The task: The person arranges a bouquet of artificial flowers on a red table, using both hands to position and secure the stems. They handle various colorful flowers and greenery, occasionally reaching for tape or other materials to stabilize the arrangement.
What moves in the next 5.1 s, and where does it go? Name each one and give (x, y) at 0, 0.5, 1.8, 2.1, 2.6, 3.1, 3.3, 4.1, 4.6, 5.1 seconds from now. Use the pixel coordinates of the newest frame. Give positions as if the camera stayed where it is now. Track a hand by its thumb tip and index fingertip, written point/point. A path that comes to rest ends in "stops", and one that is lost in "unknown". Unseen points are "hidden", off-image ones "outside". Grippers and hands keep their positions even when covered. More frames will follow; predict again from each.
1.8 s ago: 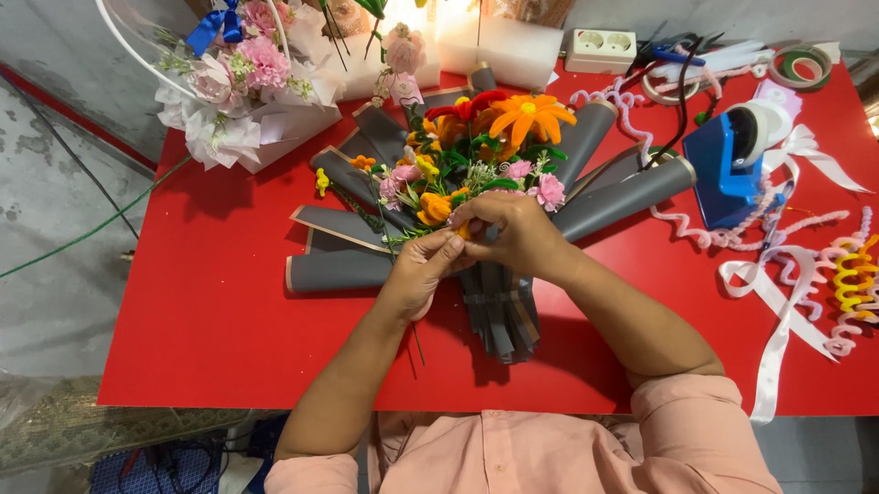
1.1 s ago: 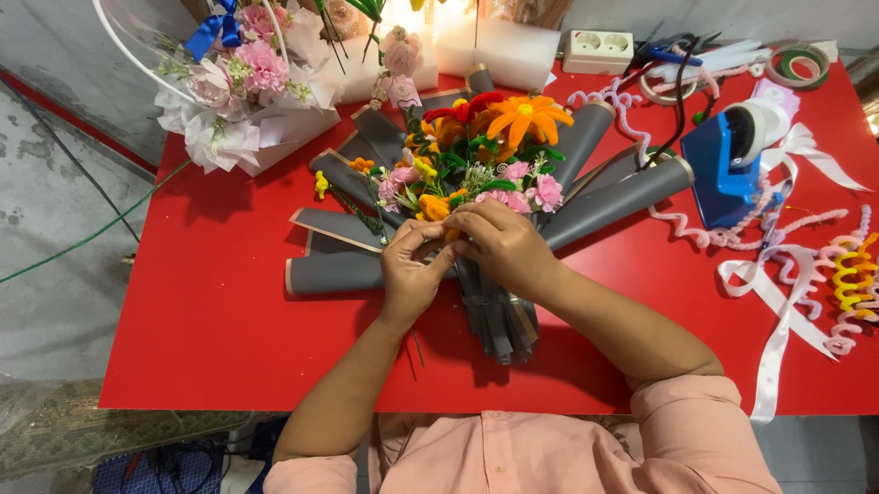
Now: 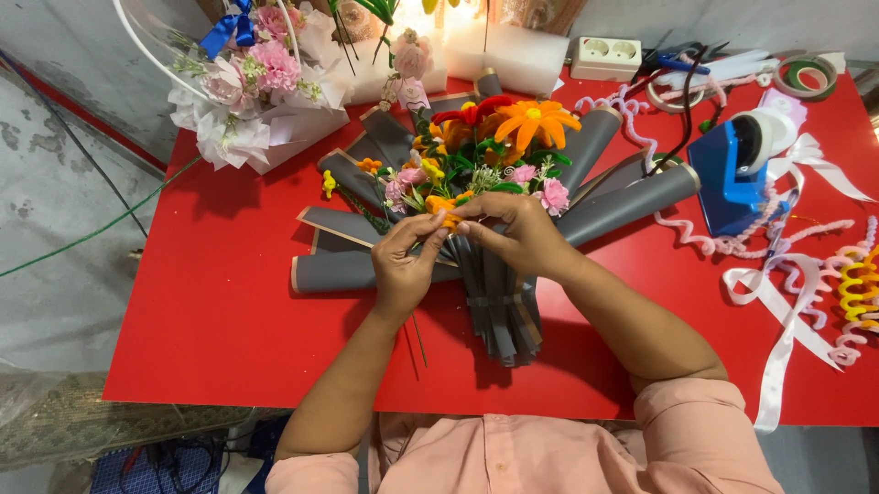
small orange pipe-cleaner flower head: (449, 221) (451, 230) (448, 225) (452, 227) (456, 224) (450, 240) stops
left hand: (444, 226)/(445, 215) (445, 233)/(443, 223) (441, 228)/(441, 230) (448, 230)/(445, 232) (449, 230)/(450, 227) (442, 235)/(443, 240) stops
right hand: (456, 224)/(450, 214) (462, 226)/(452, 219) (450, 230)/(447, 218) (451, 223)/(455, 220) (456, 226)/(462, 233) (453, 233)/(449, 230) (454, 250)/(453, 235) (451, 249)/(450, 233) (451, 241)/(453, 222) (450, 247)/(458, 234)

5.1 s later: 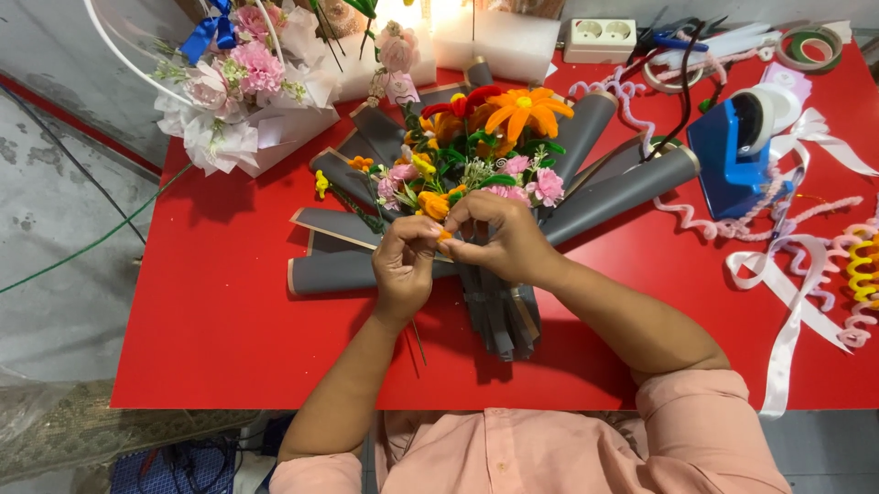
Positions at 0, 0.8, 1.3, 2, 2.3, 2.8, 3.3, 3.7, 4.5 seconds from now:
small orange pipe-cleaner flower head: (444, 235) (436, 242) (435, 238) (432, 222) (437, 227) (442, 229) (455, 264) (434, 226) (437, 229)
left hand: (437, 232)/(437, 239) (429, 232)/(425, 233) (425, 228)/(420, 231) (424, 221)/(422, 218) (432, 224)/(430, 225) (437, 232)/(432, 231) (450, 269)/(462, 276) (427, 225)/(425, 219) (436, 230)/(433, 226)
right hand: (440, 245)/(447, 230) (438, 237)/(435, 235) (443, 230)/(438, 228) (437, 225)/(433, 227) (442, 227)/(445, 224) (447, 230)/(444, 218) (455, 260)/(446, 245) (438, 226)/(434, 222) (440, 232)/(445, 232)

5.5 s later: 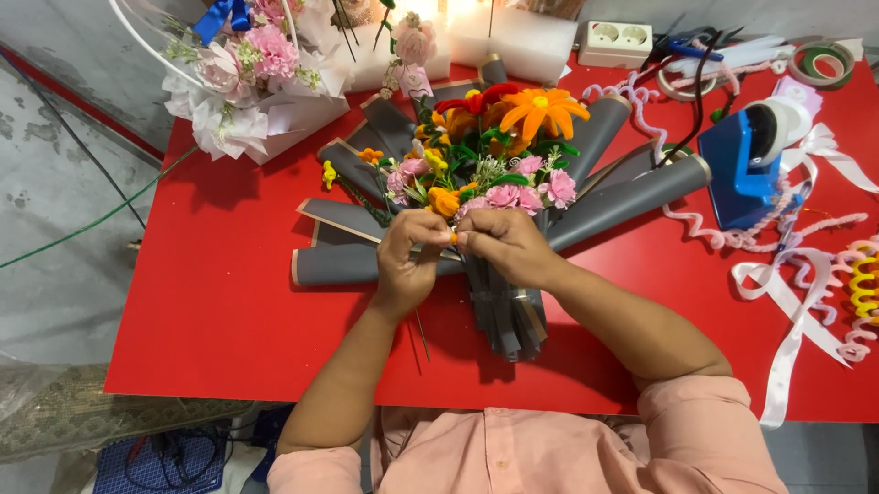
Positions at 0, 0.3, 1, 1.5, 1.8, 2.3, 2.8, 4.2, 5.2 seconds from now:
small orange pipe-cleaner flower head: (453, 237) (450, 232) (452, 238) (449, 233) (454, 232) (442, 217) (447, 218) (451, 232) (334, 175)
left hand: (450, 231)/(450, 238) (443, 229)/(444, 232) (456, 243)/(443, 219) (459, 241)/(444, 229) (461, 237)/(451, 226) (439, 218)/(433, 209) (444, 221)/(434, 206) (449, 236)/(446, 228) (329, 178)/(321, 165)
right hand: (458, 233)/(459, 249) (457, 232)/(458, 247) (461, 226)/(460, 227) (459, 224)/(459, 225) (457, 220)/(459, 223) (452, 225)/(448, 209) (456, 220)/(455, 222) (456, 226)/(452, 227) (388, 217)/(387, 205)

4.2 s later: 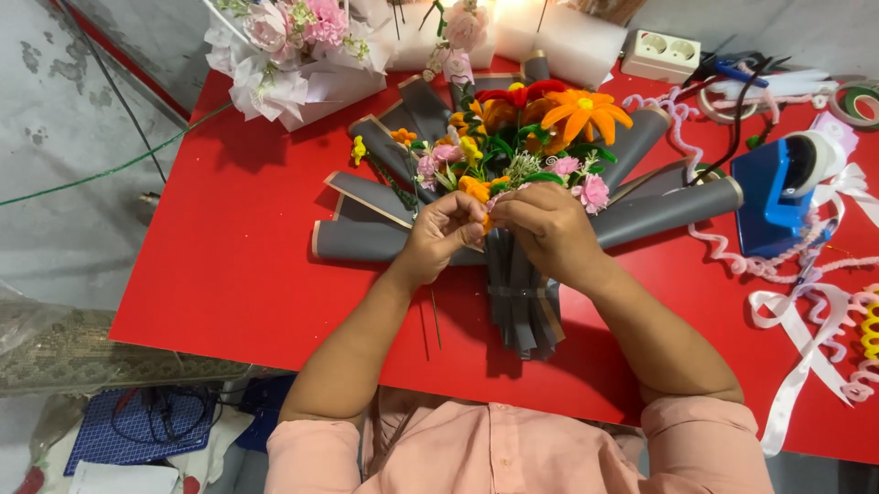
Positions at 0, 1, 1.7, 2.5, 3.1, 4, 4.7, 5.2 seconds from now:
small orange pipe-cleaner flower head: (486, 221) (373, 149) (408, 171) (447, 200) (437, 179) (444, 196) (442, 196) (440, 203)
small yellow flower on green stem: (358, 150) hidden (464, 288) (563, 247) hidden hidden hidden hidden
left hand: (483, 226)/(479, 217) (368, 152)/(360, 137) (398, 175)/(395, 168) (446, 211)/(435, 201) (432, 192)/(424, 179) (446, 204)/(436, 190) (448, 205)/(441, 185) (442, 201)/(435, 190)
right hand: (493, 215)/(489, 216) (414, 200)/(415, 188) (466, 167)/(458, 165) (459, 200)/(464, 188) (465, 184)/(453, 179) (451, 196)/(451, 184) (458, 194)/(480, 186) (447, 208)/(448, 190)

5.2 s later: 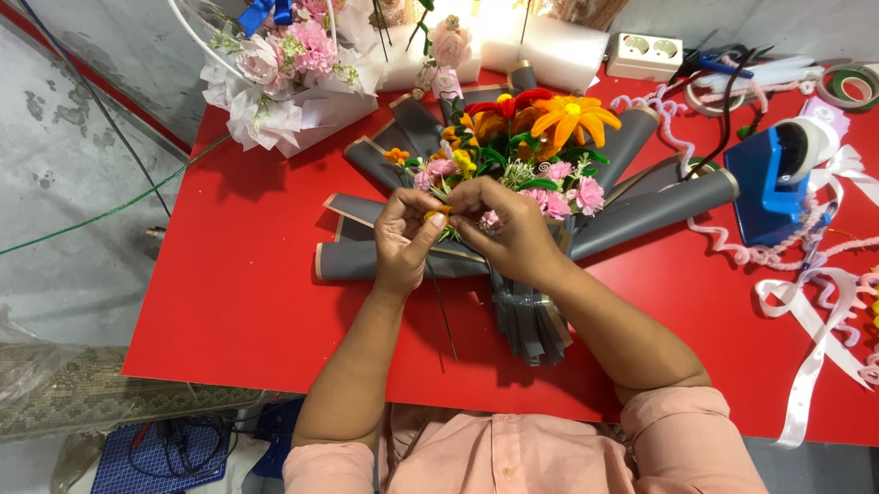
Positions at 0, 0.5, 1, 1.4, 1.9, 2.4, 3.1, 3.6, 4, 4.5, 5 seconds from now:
small yellow flower on green stem: hidden hidden hidden hidden hidden hidden hidden hidden (518, 316) (521, 300) (523, 284)
left hand: (440, 215)/(433, 204) (438, 218)/(417, 197) (440, 218)/(417, 191) (441, 222)/(422, 192) (431, 214)/(431, 206) (449, 218)/(447, 208) (438, 221)/(448, 239) (439, 211)/(435, 205) (440, 226)/(425, 226) (431, 209)/(408, 190) (434, 214)/(409, 193)
right hand: (445, 221)/(445, 204) (454, 223)/(437, 219) (453, 219)/(438, 212) (455, 227)/(447, 225) (450, 240)/(447, 214) (465, 217)/(461, 220) (458, 233)/(451, 230) (452, 214)/(451, 206) (457, 229)/(458, 235) (450, 208)/(446, 205) (449, 216)/(447, 220)

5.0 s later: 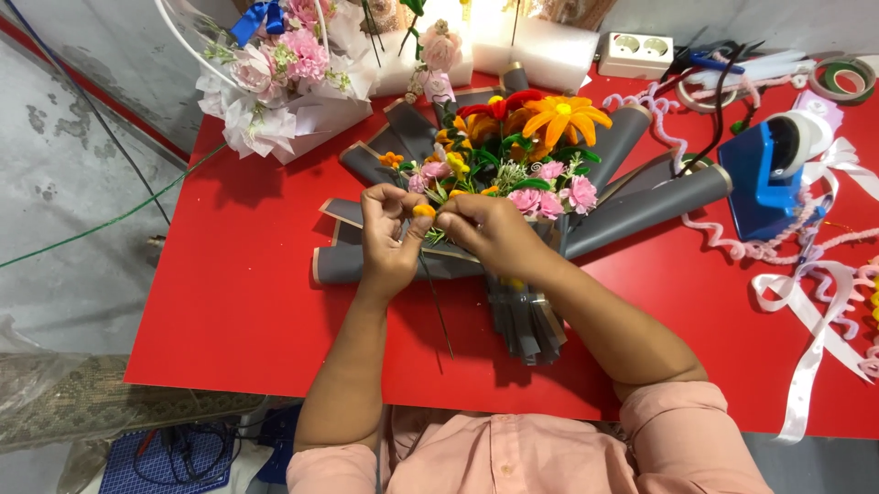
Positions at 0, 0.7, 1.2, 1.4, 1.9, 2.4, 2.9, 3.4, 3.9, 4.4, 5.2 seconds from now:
small orange pipe-cleaner flower head: (423, 211) (426, 223) (421, 208) (423, 216) (432, 205) (428, 206) (430, 207) (430, 207) (447, 212) (444, 219) (438, 231)
small yellow flower on green stem: (516, 284) (534, 306) (516, 294) (510, 289) (494, 277) (490, 278) (464, 279) (445, 284) (442, 280) (448, 293) (438, 275)
left hand: (426, 216)/(401, 196) (427, 224)/(402, 210) (423, 211)/(399, 191) (425, 220)/(400, 201) (429, 212)/(426, 187) (430, 209)/(426, 193) (415, 211)/(423, 197) (438, 217)/(418, 190) (446, 219)/(416, 184) (444, 219)/(433, 194) (440, 226)/(434, 218)
right hand: (441, 218)/(440, 223) (440, 222)/(440, 237) (438, 215)/(440, 218) (432, 223)/(433, 237) (443, 212)/(433, 200) (438, 211)/(431, 192) (435, 210)/(433, 196) (436, 213)/(431, 196) (443, 217)/(436, 199) (440, 222)/(438, 228) (448, 229)/(448, 225)

